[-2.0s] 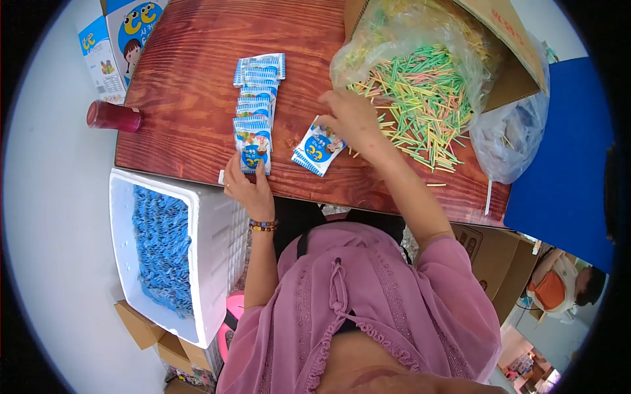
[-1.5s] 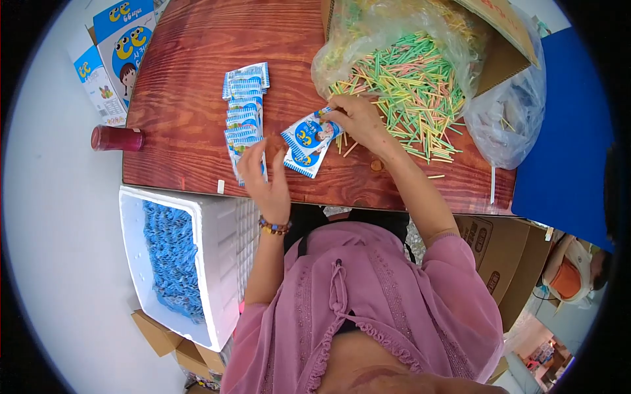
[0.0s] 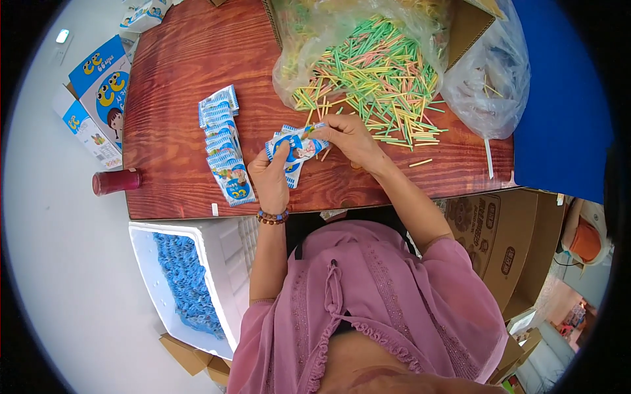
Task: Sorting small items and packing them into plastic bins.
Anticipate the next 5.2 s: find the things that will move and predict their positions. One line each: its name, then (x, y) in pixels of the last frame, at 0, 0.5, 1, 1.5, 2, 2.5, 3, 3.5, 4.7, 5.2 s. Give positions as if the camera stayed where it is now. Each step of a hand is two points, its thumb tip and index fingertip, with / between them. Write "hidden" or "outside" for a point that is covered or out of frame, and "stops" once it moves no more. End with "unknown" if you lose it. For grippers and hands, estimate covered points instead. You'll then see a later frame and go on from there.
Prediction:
blue and white candy packet: (297, 146) (306, 146) (272, 157) (280, 153) (280, 156) (280, 156) (281, 157) (281, 157) (323, 129) (316, 130)
bunch of colorful candy sticks: hidden hidden hidden hidden hidden (389, 87) (399, 93) (387, 102) (368, 102) (338, 114)
left hand: (282, 145)/(286, 141) (284, 144)/(293, 142) (256, 160)/(263, 157) (264, 157)/(272, 155) (264, 156)/(272, 158) (264, 158)/(269, 160) (265, 160)/(271, 156) (265, 160)/(271, 156) (307, 130)/(314, 128) (293, 130)/(307, 123)
right hand: (316, 131)/(313, 136) (324, 154)/(320, 147) (438, 143)/(433, 118) (398, 125)/(396, 108) (392, 105)/(390, 95) (393, 98)/(394, 86) (393, 97)/(389, 90) (379, 106)/(380, 101) (383, 90)/(370, 85) (349, 99)/(327, 106)

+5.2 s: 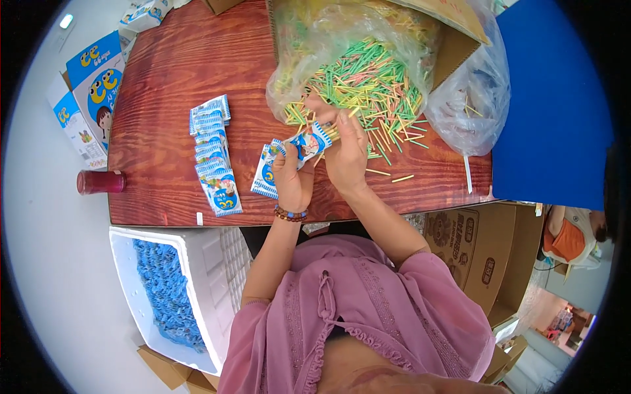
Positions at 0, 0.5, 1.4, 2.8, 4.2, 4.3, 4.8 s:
blue and white candy packet: (306, 145) (262, 147) (225, 192) (222, 197) stops
blue and white candy packet: (268, 172) (268, 172) (268, 172) (262, 157) (288, 162) (286, 161) (277, 161)
left hand: (284, 144)/(297, 138) (253, 155)/(260, 140) (206, 207)/(201, 200) (255, 159)/(249, 153) (265, 165)/(273, 161) (265, 165)/(272, 160) (259, 165)/(267, 161)
right hand: (342, 116)/(321, 122) (308, 109)/(292, 107) (228, 178)/(234, 179) (283, 139)/(282, 140) (342, 96)/(345, 89) (340, 96)/(346, 88) (343, 91)/(347, 84)

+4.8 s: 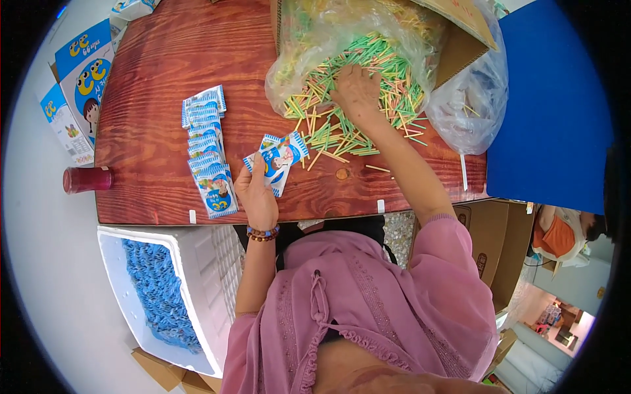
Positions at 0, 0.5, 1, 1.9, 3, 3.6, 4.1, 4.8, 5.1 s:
blue and white candy packet: (278, 156) (277, 154) (276, 154) (278, 155) (325, 137) (320, 139) (301, 133) (259, 133) (215, 188)
bunch of colorful candy sticks: hidden hidden (345, 74) (381, 75) (389, 109) (368, 123) (323, 119) hidden hidden
left hand: (257, 160)/(264, 155) (257, 159)/(264, 155) (255, 159)/(261, 154) (259, 158)/(266, 155) (296, 138)/(309, 140) (288, 139)/(302, 132) (275, 140)/(291, 122) (258, 137)/(262, 123) (219, 191)/(208, 182)
right hand: (343, 85)/(347, 77) (336, 84)/(340, 80) (353, 82)/(348, 73) (371, 79)/(369, 73) (401, 102)/(386, 93) (374, 116)/(358, 109) (342, 113)/(309, 87) (280, 118)/(283, 121) (225, 168)/(229, 173)

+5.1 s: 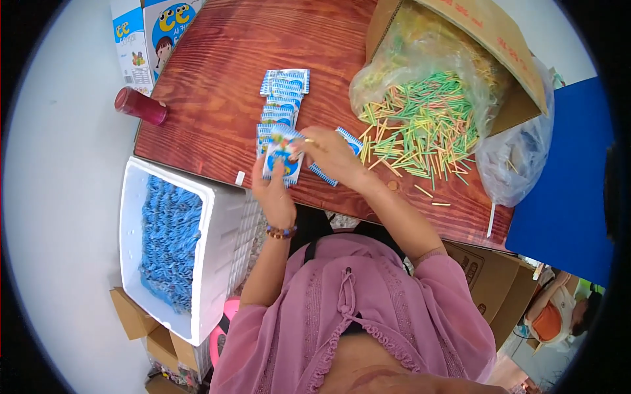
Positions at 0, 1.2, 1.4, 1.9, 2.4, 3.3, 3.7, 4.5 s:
blue and white candy packet: (283, 155) (283, 169) stops
blue and white candy packet: (333, 161) (345, 140) (343, 143) (335, 143) (330, 138) (341, 146) (325, 161) (325, 157)
left hand: (280, 161)/(270, 150) (338, 152)/(320, 128) (335, 143)/(334, 137) (326, 140)/(326, 141) (317, 136)/(317, 133) (327, 139)/(331, 141) (308, 147)/(315, 151) (308, 144)/(315, 151)
right hand: (297, 141)/(297, 148) (362, 137)/(363, 135) (363, 142)/(362, 144) (351, 144)/(351, 137) (361, 143)/(362, 127) (364, 145)/(364, 141) (348, 162)/(347, 163) (389, 166)/(401, 133)

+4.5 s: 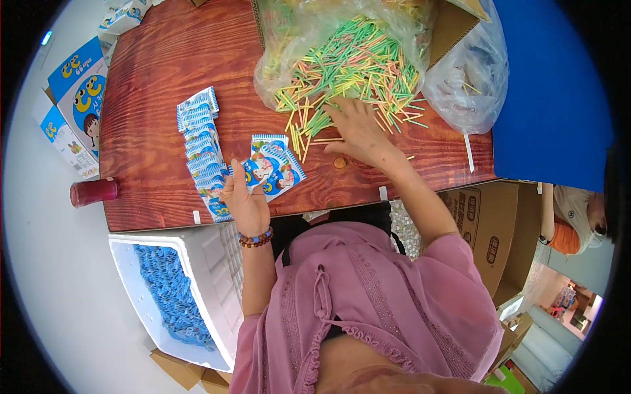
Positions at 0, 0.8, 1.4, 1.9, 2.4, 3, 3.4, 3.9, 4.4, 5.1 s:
blue and white candy packet: (256, 168) (258, 168) (263, 167) (265, 165) (288, 141) (296, 143) (297, 142) (298, 138) (295, 132) (263, 125)
bunch of colorful candy sticks: hidden (315, 110) (327, 91) (325, 112) (363, 97) (363, 108) (349, 114) (345, 114) (315, 113) hidden
left hand: (234, 164)/(243, 168) (237, 167)/(244, 166) (238, 163)/(250, 164) (241, 163)/(252, 161) (263, 138)/(275, 139) (274, 136)/(290, 136) (274, 136)/(291, 134) (272, 137)/(283, 134) (272, 132)/(284, 124) (258, 130)/(259, 118)
right hand: (332, 143)/(329, 105) (323, 118)/(319, 111) (324, 106)/(320, 97) (317, 119)/(319, 112) (363, 86)/(348, 84) (354, 98)/(352, 92) (339, 109)/(338, 104) (343, 108)/(331, 95) (321, 111)/(307, 97) (276, 122)/(274, 114)

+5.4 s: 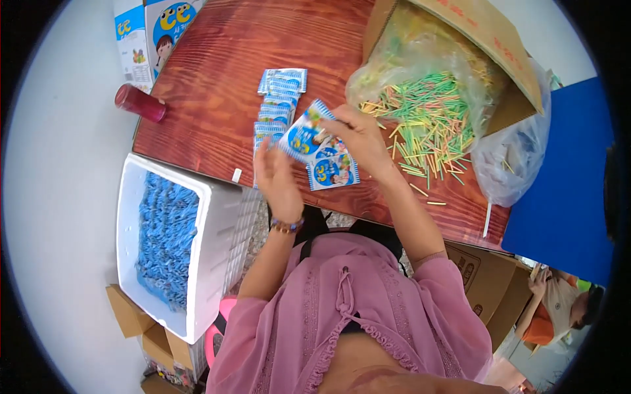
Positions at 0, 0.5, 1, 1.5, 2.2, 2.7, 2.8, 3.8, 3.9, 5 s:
blue and white candy packet: (308, 132) (264, 171) (269, 168) stops
blue and white candy packet: (333, 171) (333, 171) (335, 171) (356, 158) (358, 160) (364, 159) (364, 158) (356, 153) (352, 152) (356, 154)
bunch of colorful candy sticks: hidden hidden hidden hidden hidden hidden hidden (421, 127) (420, 129) (418, 140)
left hand: (282, 152)/(271, 139) (281, 182)/(249, 170) (286, 187)/(255, 173) (337, 158)/(338, 153) (327, 153)/(334, 151) (327, 150)/(338, 152) (329, 152)/(340, 154) (322, 151)/(334, 156) stops
right hand: (322, 130)/(319, 130) (313, 144)/(313, 138) (349, 167)/(360, 159) (365, 159)/(364, 158) (363, 158)/(363, 164) (355, 175)/(355, 154) (359, 178)/(356, 161) (408, 142)/(411, 134) (409, 143)/(412, 135) (404, 142)/(406, 137)

